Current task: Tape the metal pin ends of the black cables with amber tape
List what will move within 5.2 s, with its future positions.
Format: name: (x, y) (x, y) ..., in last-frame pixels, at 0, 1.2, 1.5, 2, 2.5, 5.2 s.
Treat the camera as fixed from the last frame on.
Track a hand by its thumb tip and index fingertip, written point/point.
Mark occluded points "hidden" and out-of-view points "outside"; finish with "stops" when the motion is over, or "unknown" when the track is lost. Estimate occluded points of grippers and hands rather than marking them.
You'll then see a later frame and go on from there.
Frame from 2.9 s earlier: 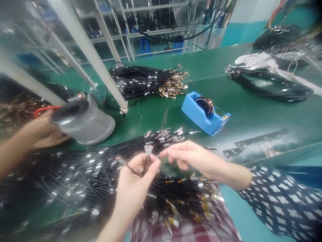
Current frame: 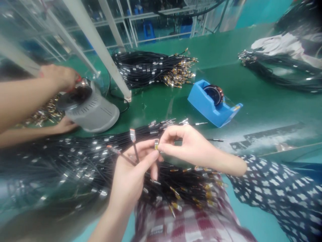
bunch of black cables with metal ends: (139, 156) (135, 156) (132, 157) (135, 158) (139, 154) hidden
piece of amber tape: (157, 146) (151, 148) (150, 148) (152, 150) (181, 172) hidden
left hand: (159, 151)/(158, 142) (159, 154)/(153, 157) (155, 152)/(155, 157) (161, 153)/(156, 158) (160, 154)/(162, 154) unknown
right hand: (160, 148)/(163, 153) (155, 146)/(158, 151) (151, 146)/(154, 151) (152, 148)/(158, 153) (177, 149)/(177, 171) (238, 110)/(237, 113)

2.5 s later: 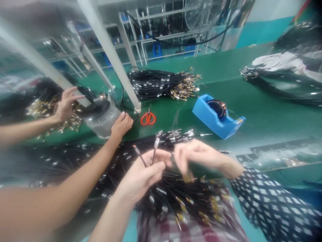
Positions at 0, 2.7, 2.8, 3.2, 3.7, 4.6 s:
bunch of black cables with metal ends: (150, 160) hidden hidden (164, 165) (163, 164) (160, 163)
piece of amber tape: hidden (238, 120) (240, 121) (190, 157) (182, 162) (175, 152)
right hand: (184, 156)/(184, 178) (242, 123)/(241, 125) (241, 127)/(242, 129) (194, 155)/(192, 161) (185, 159)/(181, 166) (175, 154)/(178, 155)

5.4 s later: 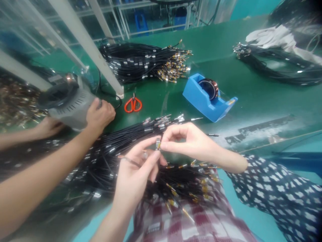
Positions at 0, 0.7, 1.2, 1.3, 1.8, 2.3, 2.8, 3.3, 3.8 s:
bunch of black cables with metal ends: (146, 157) (146, 159) (146, 154) (147, 154) (143, 154) (139, 152) (138, 155) (128, 154) (144, 150)
piece of amber tape: (158, 145) (158, 146) (160, 145) (159, 145) (155, 143) (153, 143) (150, 144) (146, 145) hidden
left hand: (160, 151)/(158, 139) (159, 153)/(158, 139) (160, 148)/(158, 143) (163, 150)/(159, 152) (161, 148)/(157, 155) (156, 147)/(158, 155) (157, 146)/(155, 154) (152, 150)/(152, 158) (163, 149)/(161, 150)
right hand: (161, 146)/(165, 149) (160, 147)/(164, 150) (161, 147)/(164, 150) (161, 145)/(163, 148) (157, 143)/(160, 144) (152, 141)/(156, 144) (151, 142)/(156, 147) (146, 138)/(148, 145) (174, 168)/(177, 171)

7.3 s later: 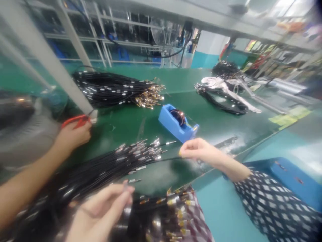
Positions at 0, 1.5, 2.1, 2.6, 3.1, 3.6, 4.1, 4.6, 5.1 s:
bunch of black cables with metal ends: hidden (99, 200) (100, 202) (102, 203) (100, 199) (98, 201) (96, 202) (95, 199) (85, 204)
piece of amber tape: (180, 153) (129, 176) (123, 181) (122, 181) (122, 179) (119, 180) (117, 180) (115, 180) (107, 188)
right hand: (180, 152)/(182, 155) (129, 178)/(132, 180) (124, 181)/(128, 184) (121, 182)/(128, 183) (119, 182)/(127, 184) (126, 169)/(123, 176) (119, 180)/(122, 182) (111, 179)/(120, 183) (103, 192)/(110, 187)

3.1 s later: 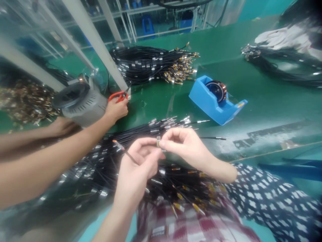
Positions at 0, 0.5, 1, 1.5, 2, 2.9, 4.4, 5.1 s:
bunch of black cables with metal ends: (143, 155) (141, 156) (140, 156) (139, 154) (133, 155) (172, 157) (174, 156) (175, 155)
piece of amber tape: (158, 143) (156, 144) (155, 143) (153, 143) (148, 148) hidden hidden hidden
left hand: (164, 148)/(159, 143) (162, 149)/(156, 151) (160, 149)/(156, 151) (158, 148)/(155, 150) (152, 151)/(152, 158) (183, 159)/(184, 160) (183, 158)/(179, 158) (183, 158)/(180, 157)
right hand: (157, 145)/(163, 148) (162, 135)/(159, 142) (157, 143)/(158, 146) (151, 141)/(157, 146) (146, 150)/(150, 148) (172, 144)/(177, 153) (242, 103)/(242, 107) (242, 107)/(241, 109)

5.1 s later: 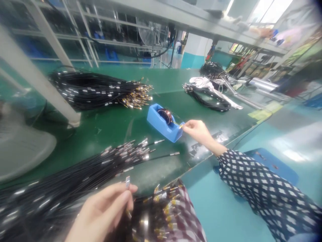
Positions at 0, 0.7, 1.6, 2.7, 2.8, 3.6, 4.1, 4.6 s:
bunch of black cables with metal ends: (127, 188) (125, 191) (115, 187) (118, 189) (118, 189) (114, 184) (113, 184) (116, 183)
piece of amber tape: (182, 126) (141, 184) (132, 178) (119, 183) (119, 183) (116, 179) (114, 180) (117, 180)
left hand: (133, 189)/(134, 188) (139, 189)/(137, 188) (125, 183)/(122, 170) (127, 187)/(126, 167) (127, 185)/(127, 167) (123, 182)/(116, 193) (123, 182)/(116, 191) (124, 182)/(123, 188)
right hand: (183, 129)/(183, 130) (141, 183)/(144, 191) (131, 179)/(135, 181) (119, 182)/(125, 186) (119, 182)/(125, 186) (120, 173)/(121, 176) (115, 178)/(121, 183) (113, 181)/(120, 181)

